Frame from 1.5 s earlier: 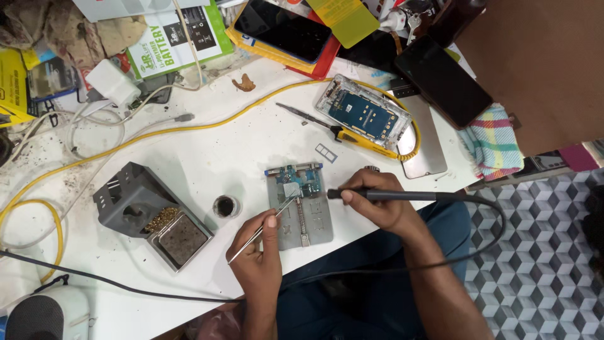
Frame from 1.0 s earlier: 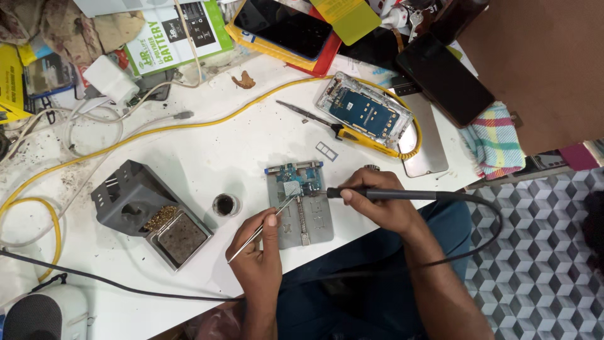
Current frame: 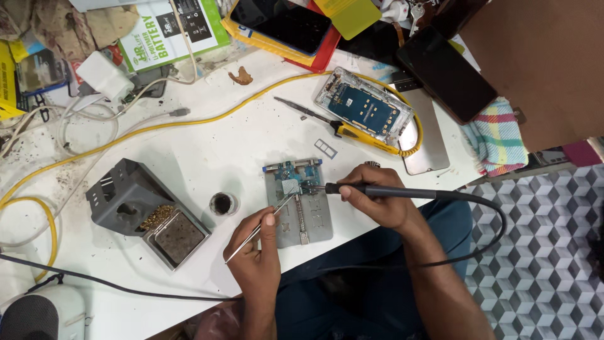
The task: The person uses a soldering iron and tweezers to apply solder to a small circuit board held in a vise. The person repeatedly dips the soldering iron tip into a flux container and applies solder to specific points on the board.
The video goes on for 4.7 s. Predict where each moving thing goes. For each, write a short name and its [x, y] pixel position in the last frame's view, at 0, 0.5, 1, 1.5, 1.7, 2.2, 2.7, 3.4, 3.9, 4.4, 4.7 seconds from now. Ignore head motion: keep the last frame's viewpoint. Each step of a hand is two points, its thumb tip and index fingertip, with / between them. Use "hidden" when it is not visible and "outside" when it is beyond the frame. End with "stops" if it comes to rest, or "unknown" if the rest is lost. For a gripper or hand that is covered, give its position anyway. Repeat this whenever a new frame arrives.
right hand: [341, 191]/[345, 192] [342, 192]/[346, 191] [343, 194]/[347, 196] [343, 193]/[349, 196] [343, 192]/[348, 196] [353, 188]/[359, 191] [351, 191]/[358, 195] [351, 188]/[357, 193] stops

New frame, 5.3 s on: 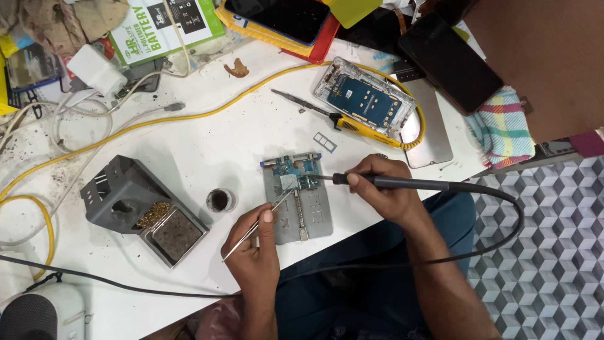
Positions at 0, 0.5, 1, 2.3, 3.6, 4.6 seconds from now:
black soldering iron: [381, 181] [383, 183] [384, 182] [384, 181] [390, 178] [368, 180]
metal tweezers: [255, 226] [255, 226] [254, 226] [254, 225] [256, 226] [224, 285]
left hand: [268, 213]/[269, 206] [267, 213]/[269, 206] [267, 212]/[268, 206] [266, 213]/[267, 205] [268, 215]/[267, 206] [234, 276]/[233, 265]
right hand: [351, 180]/[355, 181] [352, 182]/[360, 186] [352, 181]/[361, 185] [352, 180]/[359, 183] [360, 177]/[362, 183] [358, 178]/[359, 165]

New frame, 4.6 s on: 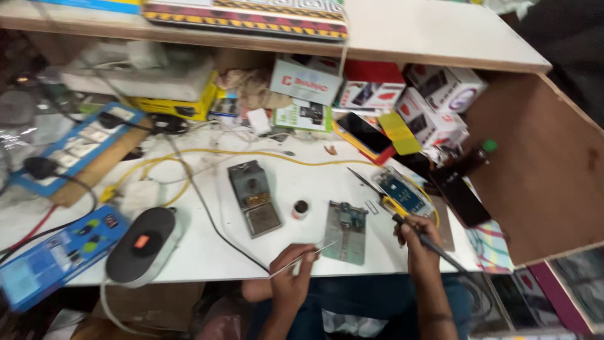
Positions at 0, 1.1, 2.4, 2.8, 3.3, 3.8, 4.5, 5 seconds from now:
black soldering iron: [412, 231] [309, 214] [305, 228] [310, 228] [310, 225] [326, 209] [430, 242] [447, 229]
metal tweezers: [302, 258] [275, 254] [277, 250] [276, 249] [278, 250] [278, 249] [280, 259] [339, 217]
left hand: [312, 253]/[312, 248] [277, 251]/[276, 239] [277, 253]/[277, 235] [279, 249]/[277, 236] [280, 249]/[279, 236] [279, 250]/[278, 236] [286, 252]/[281, 242] [346, 214]/[345, 208]
right hand: [405, 228]/[408, 219] [294, 211]/[295, 207] [295, 225]/[284, 209] [293, 224]/[284, 211] [294, 221]/[286, 207] [306, 212]/[305, 202] [445, 240]/[431, 235] [424, 225]/[428, 216]

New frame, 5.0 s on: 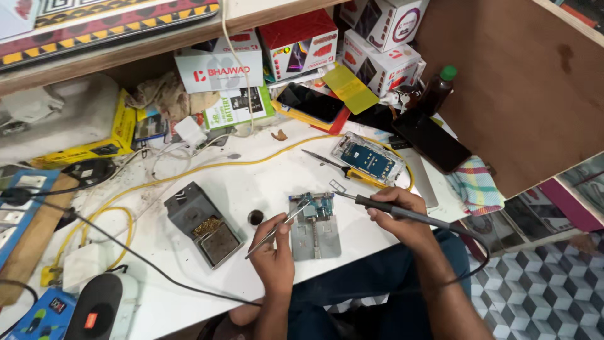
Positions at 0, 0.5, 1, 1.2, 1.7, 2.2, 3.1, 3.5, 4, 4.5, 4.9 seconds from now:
black soldering iron: [394, 211] [383, 220] [382, 215] [382, 216] [382, 214] [383, 214] [382, 212] stops
left hand: [284, 224]/[284, 217] [287, 226]/[289, 219] [291, 223]/[292, 223] stops
right hand: [371, 212]/[374, 201] [359, 219]/[366, 217] [358, 216]/[361, 216] [358, 216]/[357, 214] [358, 210]/[361, 218] [358, 210]/[361, 218] [358, 207]/[361, 217] [358, 208]/[360, 217] [357, 206]/[361, 218] [357, 207]/[361, 218] [358, 204]/[359, 213]

